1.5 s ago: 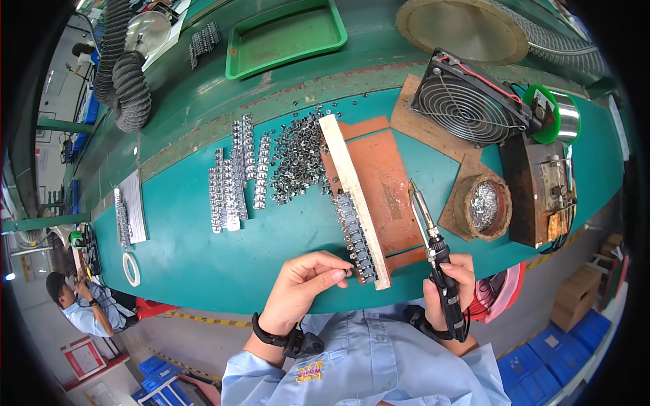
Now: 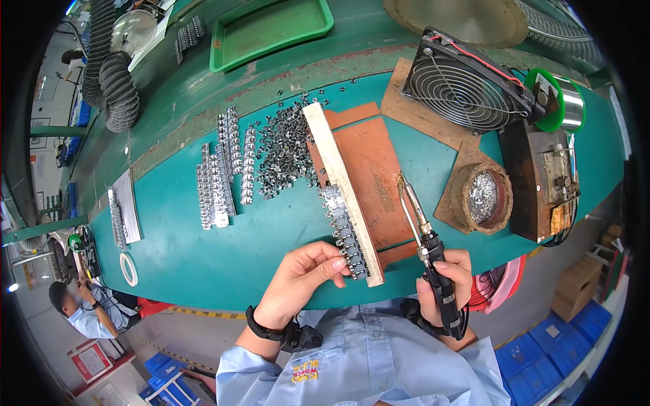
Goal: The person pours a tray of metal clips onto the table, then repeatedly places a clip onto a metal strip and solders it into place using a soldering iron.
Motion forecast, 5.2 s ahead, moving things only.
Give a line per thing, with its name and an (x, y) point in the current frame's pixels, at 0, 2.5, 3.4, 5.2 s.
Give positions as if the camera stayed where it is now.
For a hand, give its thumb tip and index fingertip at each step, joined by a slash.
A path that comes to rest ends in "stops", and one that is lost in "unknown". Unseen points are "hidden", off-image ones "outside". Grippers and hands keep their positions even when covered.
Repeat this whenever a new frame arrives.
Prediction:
black soldering iron: (433, 254) (418, 310) (476, 269) (445, 249)
right hand: (416, 282)/(438, 261) (414, 335)/(430, 310) (459, 291)/(480, 270) (429, 270)/(453, 250)

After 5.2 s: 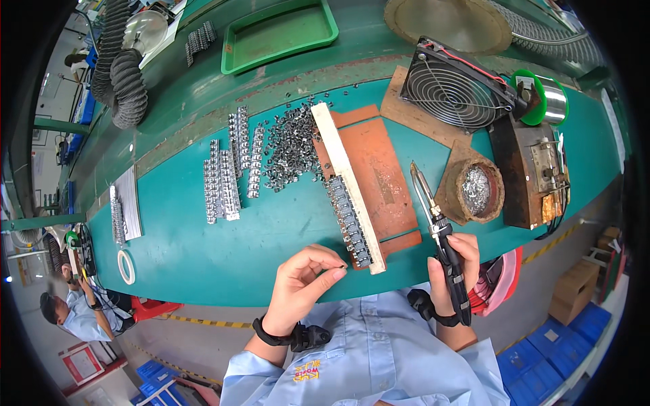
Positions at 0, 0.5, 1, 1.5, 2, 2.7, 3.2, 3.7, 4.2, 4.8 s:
black soldering iron: (443, 239) (442, 237) (441, 237) (443, 239) (444, 293) (419, 300) (421, 300) (424, 301) (421, 303) (485, 264)
small metal clip: (345, 267) (352, 259) (352, 258) (352, 259) (355, 258) stops
left hand: (339, 275)/(339, 264) (346, 264)/(340, 248) (347, 261)/(339, 248) (346, 257)/(338, 250) (348, 256)/(336, 251) stops
right hand: (428, 259)/(450, 239) (428, 262)/(450, 240) (427, 264)/(448, 241) (428, 264)/(450, 240) (436, 319)/(457, 292) (417, 326)/(430, 300) (421, 330)/(433, 299) (424, 332)/(437, 301) (420, 333)/(431, 304) (467, 280)/(490, 264)

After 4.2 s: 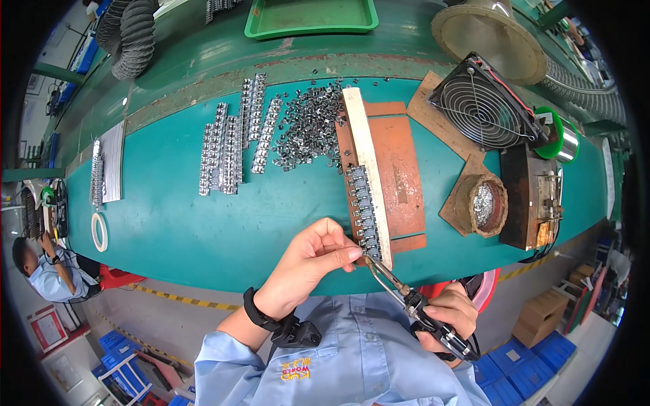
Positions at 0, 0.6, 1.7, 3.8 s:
black soldering iron: (418, 307) (478, 276) (450, 244) hidden
left hand: (357, 251)/(341, 246) (357, 250)/(343, 247) (291, 203)/(289, 197) (351, 263)/(345, 236)
right hand: (415, 336)/(429, 309) (459, 289)/(482, 277) (437, 263)/(456, 241) unknown

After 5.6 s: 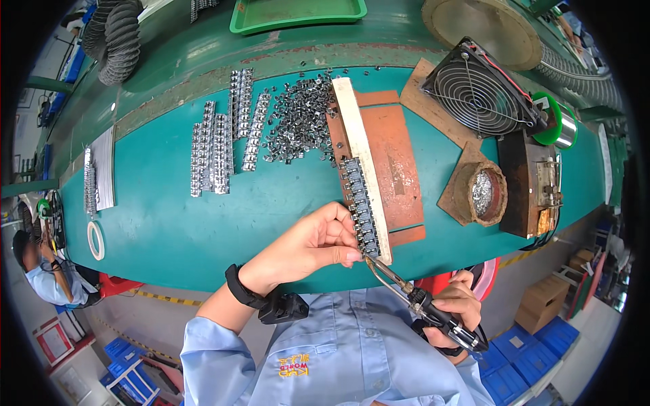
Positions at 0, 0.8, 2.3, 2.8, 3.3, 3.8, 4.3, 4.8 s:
black soldering iron: (422, 302) (427, 304) (427, 299) (429, 298) (426, 301) (425, 302) (425, 302) (484, 266)
left hand: (356, 254)/(353, 233) (358, 254)/(353, 232) (361, 260)/(360, 261) stops
right hand: (420, 331)/(438, 302) (423, 328)/(439, 304) (425, 329)/(442, 302) (429, 328)/(444, 299) (424, 331)/(441, 302) (420, 328)/(438, 302) (421, 331)/(439, 304) (465, 282)/(486, 268)

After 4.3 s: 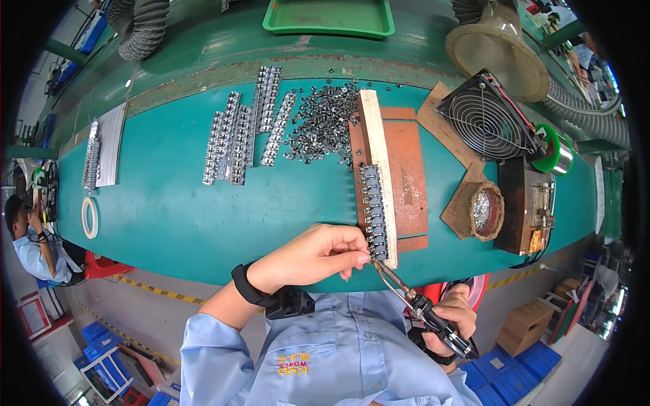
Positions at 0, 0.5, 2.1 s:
black soldering iron: (424, 308) (478, 279) (424, 246)
left hand: (366, 260)/(363, 263) (367, 260)/(364, 263) (389, 258)/(382, 227)
right hand: (418, 335)/(437, 310) (459, 294)/(479, 281) (394, 263)/(417, 254)

